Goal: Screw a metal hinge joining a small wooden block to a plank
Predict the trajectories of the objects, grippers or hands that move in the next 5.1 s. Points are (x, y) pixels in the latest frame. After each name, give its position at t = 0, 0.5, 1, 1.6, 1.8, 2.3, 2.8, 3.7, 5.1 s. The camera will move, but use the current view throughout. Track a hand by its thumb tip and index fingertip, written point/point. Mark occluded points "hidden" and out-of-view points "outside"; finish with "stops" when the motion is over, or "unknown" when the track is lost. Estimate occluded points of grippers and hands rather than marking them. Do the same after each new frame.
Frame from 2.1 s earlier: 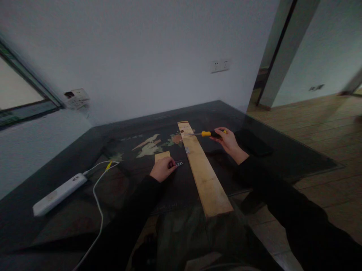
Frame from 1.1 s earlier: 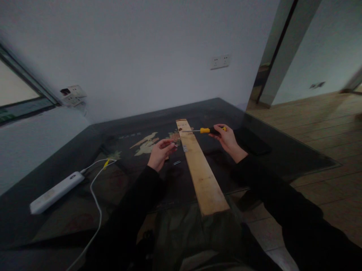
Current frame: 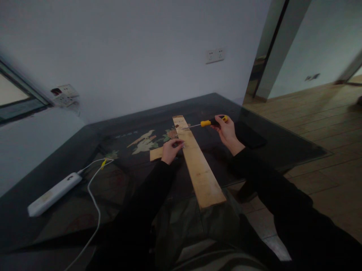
yellow and black screwdriver: (205, 123) (208, 124) (206, 127) (184, 124) (180, 123) (179, 123) (180, 124) (178, 123) (181, 124)
right hand: (215, 116)/(219, 118) (219, 112)/(221, 113) (215, 114)/(218, 116) (183, 105)/(186, 98) (173, 108)/(176, 102) (167, 110)/(175, 103) (168, 110)/(174, 104) (170, 109)/(173, 106) (170, 103)/(178, 111)

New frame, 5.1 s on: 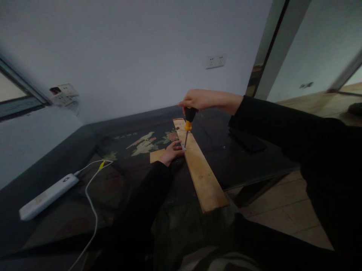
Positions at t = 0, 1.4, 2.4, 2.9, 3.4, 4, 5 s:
right hand: (178, 106)/(184, 114) (180, 112)/(183, 109) (181, 117)/(181, 114) (184, 117)/(180, 114) unknown

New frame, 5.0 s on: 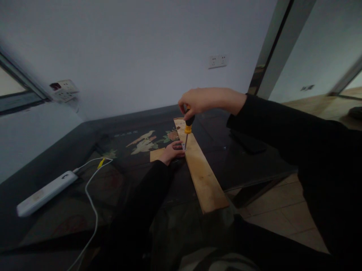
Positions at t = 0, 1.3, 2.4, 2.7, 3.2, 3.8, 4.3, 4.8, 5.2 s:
yellow and black screwdriver: (188, 129) (188, 129) (190, 127) (189, 127) (180, 128) (181, 128) (181, 128) (184, 125) (187, 125)
left hand: (187, 152)/(184, 143) (186, 150)/(184, 142) (187, 150)/(184, 144) (186, 150)/(184, 144) (184, 151)/(181, 145) (182, 152)/(180, 145) (183, 151)/(180, 145) (181, 146)/(179, 140) (186, 145)/(186, 143)
right hand: (181, 119)/(182, 113) (185, 127)/(182, 120) (192, 121)/(190, 115) (192, 122)/(187, 117) (176, 124)/(175, 121) (176, 115)/(178, 113) (176, 115)/(178, 113) (184, 115)/(181, 113) (179, 109)/(187, 107)

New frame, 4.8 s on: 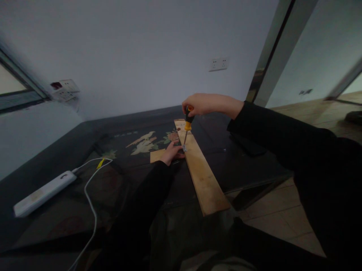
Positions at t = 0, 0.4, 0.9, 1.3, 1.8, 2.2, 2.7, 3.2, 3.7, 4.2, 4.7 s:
yellow and black screwdriver: (188, 126) (190, 127) (192, 125) (196, 116) (205, 132) (206, 135) (210, 138) (209, 140) stops
left hand: (184, 148)/(181, 142) (188, 147)/(189, 144) (188, 147)/(188, 145) (188, 146)/(187, 145) (176, 143)/(176, 142) (158, 147)/(159, 147) (181, 143)/(181, 144) (186, 146)/(184, 148) (183, 143)/(181, 145) (174, 142)/(176, 142) (162, 158)/(157, 152)
right hand: (188, 117)/(184, 115) (184, 111)/(190, 109) (188, 115)/(188, 113) (198, 105)/(200, 103) (216, 131)/(218, 132) (214, 138)/(210, 134) (214, 143)/(209, 142) (213, 145)/(208, 143) (195, 144)/(192, 138) (181, 154)/(181, 147) (181, 154)/(181, 149)

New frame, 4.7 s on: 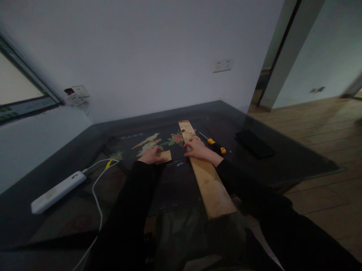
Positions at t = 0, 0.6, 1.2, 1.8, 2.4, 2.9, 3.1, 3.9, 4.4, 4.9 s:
small wooden block: (163, 157) (166, 149) (177, 152) stops
left hand: (166, 159)/(161, 153) (169, 146)/(167, 144) (177, 150)/(178, 147) (179, 151)/(180, 146) (184, 153)/(176, 143) (187, 152)/(178, 146) stops
right hand: (185, 155)/(185, 150) (185, 156)/(184, 149) (185, 155)/(184, 149) (185, 155)/(184, 148) (185, 155)/(185, 147) (186, 151)/(185, 148) (187, 151)/(186, 148) (186, 152)/(187, 148) (185, 147)/(185, 147) (184, 162)/(183, 162)

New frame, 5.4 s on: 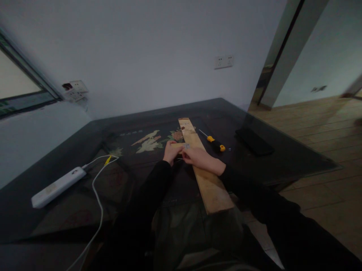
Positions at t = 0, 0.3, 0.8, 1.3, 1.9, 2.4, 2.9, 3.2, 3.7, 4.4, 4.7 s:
small metal screw: (180, 158) (188, 138) (187, 138) (190, 141) (187, 143) stops
right hand: (184, 158)/(183, 158) (187, 138)/(190, 137) (185, 137)/(189, 135) (189, 141)/(190, 140) (188, 140)/(186, 140) (187, 142)/(184, 142) (184, 142)/(182, 143) (185, 142)/(182, 143) (186, 142)/(183, 142) (215, 146)/(214, 136) (215, 144)/(212, 136)

